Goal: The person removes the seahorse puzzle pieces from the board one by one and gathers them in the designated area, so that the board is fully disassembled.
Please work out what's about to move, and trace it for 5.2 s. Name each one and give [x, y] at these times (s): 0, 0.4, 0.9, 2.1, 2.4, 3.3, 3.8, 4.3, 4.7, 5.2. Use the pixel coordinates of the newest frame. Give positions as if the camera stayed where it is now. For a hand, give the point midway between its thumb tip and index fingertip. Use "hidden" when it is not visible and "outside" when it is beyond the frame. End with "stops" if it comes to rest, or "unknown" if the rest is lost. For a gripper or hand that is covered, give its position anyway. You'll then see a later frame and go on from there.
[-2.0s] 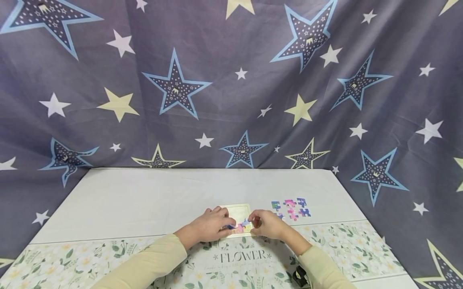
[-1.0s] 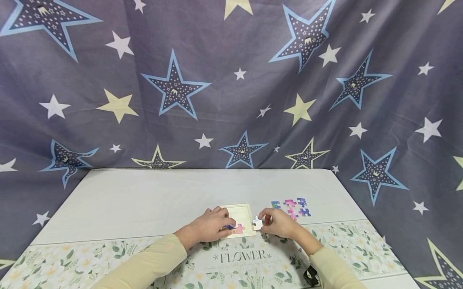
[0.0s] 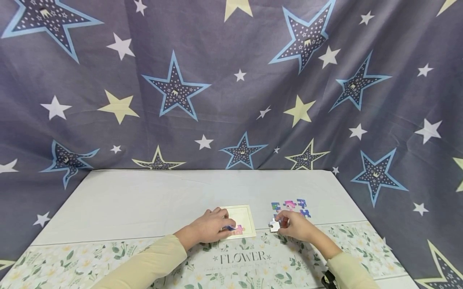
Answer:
yellow and blue puzzle piece: [274, 225] [282, 226] [291, 227] [312, 227] stops
right hand: [272, 225] [279, 225] [288, 226] [309, 227] [308, 226] [306, 225] [307, 225] [307, 225] [307, 225] [302, 219]

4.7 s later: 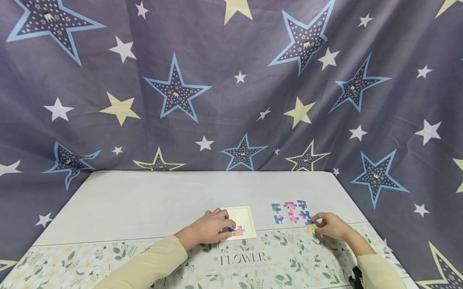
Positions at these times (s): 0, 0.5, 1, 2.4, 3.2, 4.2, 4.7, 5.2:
right hand: [307, 226] [302, 220] [287, 217] [243, 225] [235, 230] stops

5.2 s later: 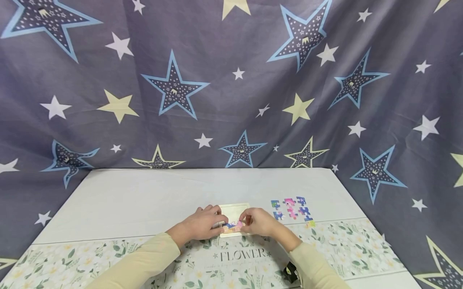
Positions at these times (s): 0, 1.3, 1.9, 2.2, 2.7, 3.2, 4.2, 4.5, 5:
pink and blue puzzle piece: [238, 226] [253, 225] [264, 226] [271, 226] [280, 227] [289, 228] [300, 227] stops
right hand: [236, 225] [251, 224] [261, 224] [268, 224] [277, 225] [286, 225] [296, 226] stops

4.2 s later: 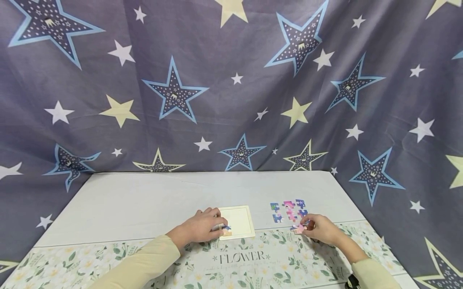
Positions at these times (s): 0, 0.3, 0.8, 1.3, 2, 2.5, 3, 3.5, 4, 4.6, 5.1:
right hand: [295, 228] [295, 227] [294, 226] [293, 225] [294, 226] [294, 226] [294, 226] [290, 223] [277, 220] [256, 219] [242, 223]

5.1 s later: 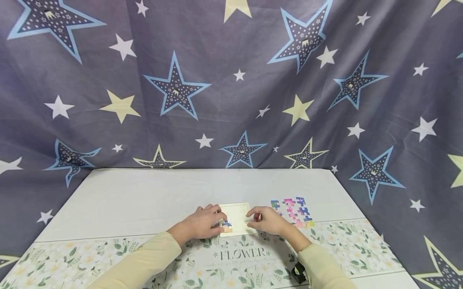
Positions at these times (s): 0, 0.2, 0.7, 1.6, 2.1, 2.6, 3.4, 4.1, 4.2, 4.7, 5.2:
orange and blue puzzle piece: [227, 228] [227, 228] [227, 228] [227, 228] [227, 226] [227, 226] [245, 224] [264, 224] [267, 224] [278, 224] [282, 226]
right hand: [242, 220] [238, 222] [229, 225] [226, 226] [226, 226] [226, 226] [244, 222] [263, 222] [265, 222] [276, 223] [280, 226]

